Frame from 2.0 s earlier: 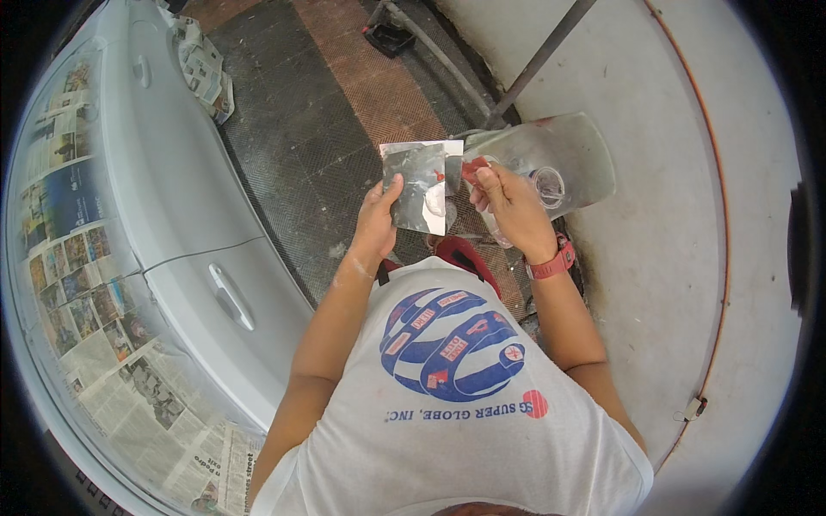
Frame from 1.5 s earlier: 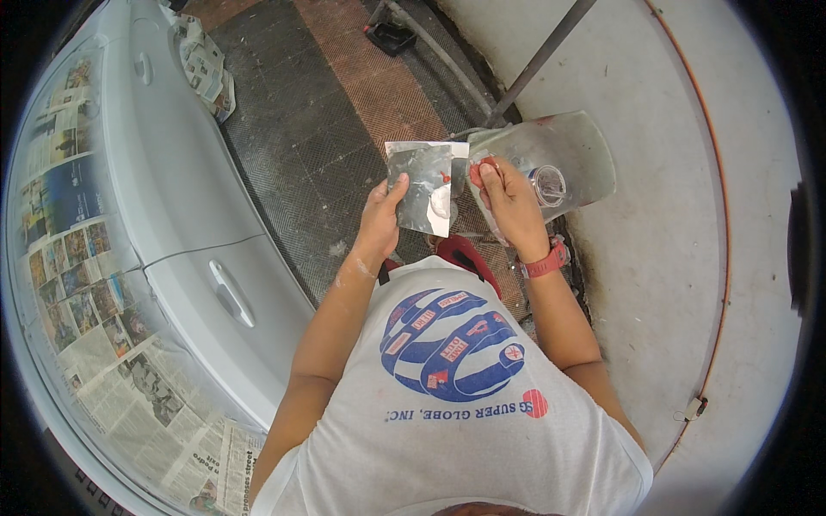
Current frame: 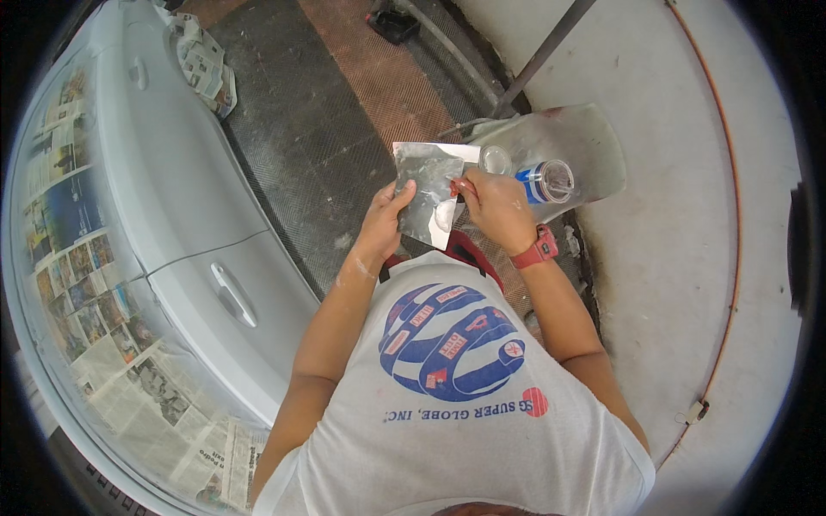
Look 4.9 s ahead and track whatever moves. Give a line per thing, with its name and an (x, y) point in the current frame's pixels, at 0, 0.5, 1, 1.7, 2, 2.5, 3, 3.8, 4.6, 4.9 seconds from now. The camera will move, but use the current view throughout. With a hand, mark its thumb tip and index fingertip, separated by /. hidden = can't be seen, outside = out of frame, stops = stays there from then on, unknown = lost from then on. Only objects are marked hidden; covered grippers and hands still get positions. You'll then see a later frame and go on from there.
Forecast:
metal putty plate with filler and red hardener: (427, 196) (446, 180) (423, 162) (417, 55) (340, 13) outside outside outside outside outside
metal putty spreader: (467, 155) (475, 159) (440, 147) (464, 15) outside outside outside outside hidden hidden
small red hardener tube: (458, 188) (485, 167) hidden hidden hidden hidden hidden hidden hidden hidden
left hand: (412, 184)/(425, 181) (434, 167)/(440, 170) (412, 149)/(412, 156) (400, 44)/(397, 50) (326, 5)/(309, 19) outside outside outside outside unknown
right hand: (461, 183)/(468, 187) (492, 165)/(492, 168) (491, 190)/(491, 190) (467, 25)/(457, 10) outside outside outside outside unknown

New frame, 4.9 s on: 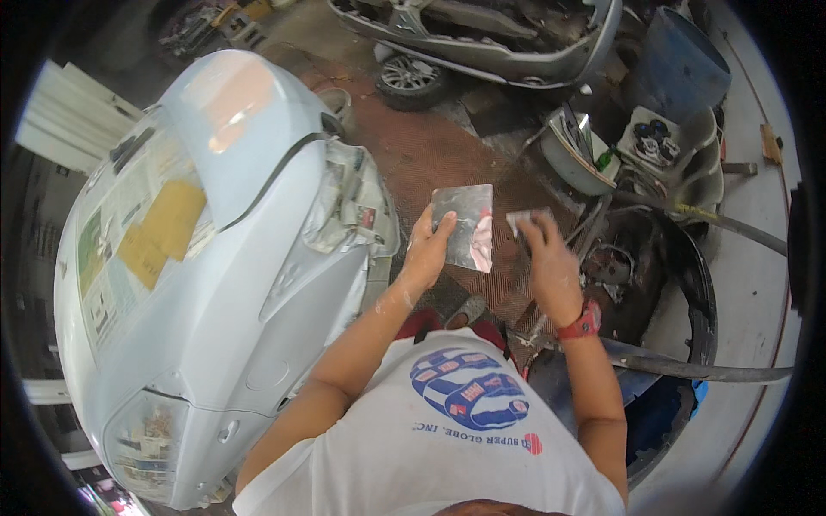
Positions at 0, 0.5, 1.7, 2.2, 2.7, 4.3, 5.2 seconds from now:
metal putty plate with filler and red hardener: (463, 227) (450, 122) (378, 27) (356, 47) (354, 44) (345, 36) (410, 18)
metal putty spreader: (528, 223) (489, 129) (404, 15) (380, 11) (372, 6) (391, 20) (394, 6)
left hand: (451, 215)/(451, 204) (436, 114)/(434, 113) (364, 23)/(364, 31) (349, 43)/(343, 54) (349, 41)/(338, 54) (339, 34)/(329, 47) outside
right hand: (537, 261)/(520, 227) (511, 152)/(480, 126) (409, 15)/(396, 11) (401, 11)/(385, 11) (385, 7)/(368, 8) (386, 16)/(369, 20) (404, 6)/(403, 10)

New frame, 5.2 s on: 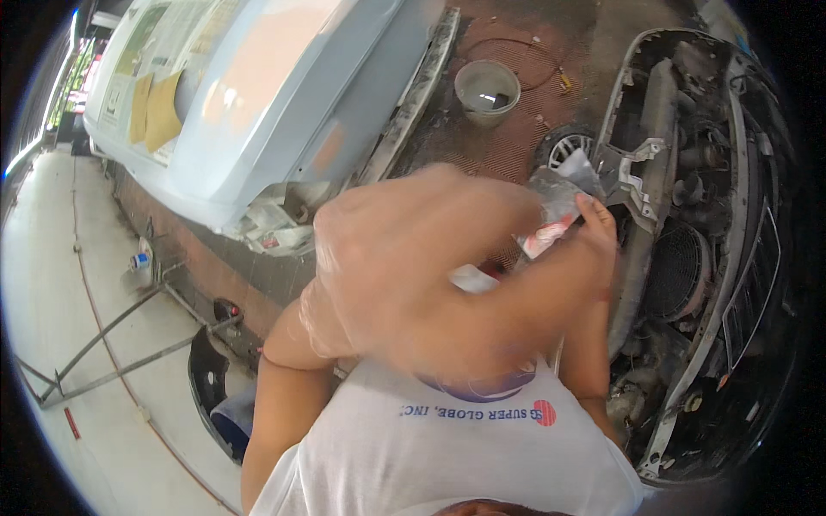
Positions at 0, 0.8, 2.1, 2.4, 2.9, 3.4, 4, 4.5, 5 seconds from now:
metal putty plate with filler and red hardener: (547, 213) (538, 215) (530, 226) (489, 207) (444, 197) (432, 148) (430, 155) (446, 155) (427, 135)
metal putty spreader: (580, 173) (574, 177) (562, 182) (525, 161) (507, 210) (477, 171) (507, 130) (523, 134) (475, 180)
left hand: (533, 271)/(538, 196) (613, 393)/(628, 359) (528, 214)/(528, 187) (488, 197)/(486, 186) (431, 181)/(437, 162) (421, 148)/(391, 136) (417, 148)/(407, 131) (421, 134)/(414, 119) (415, 131)/(411, 117)
right hand: (579, 195)/(572, 194) (578, 203)/(571, 196) (562, 202)/(553, 201) (524, 182)/(517, 188) (514, 195)/(508, 170) (490, 202)/(461, 181) (514, 165)/(486, 131) (529, 169)/(503, 134) (500, 211)/(464, 189)

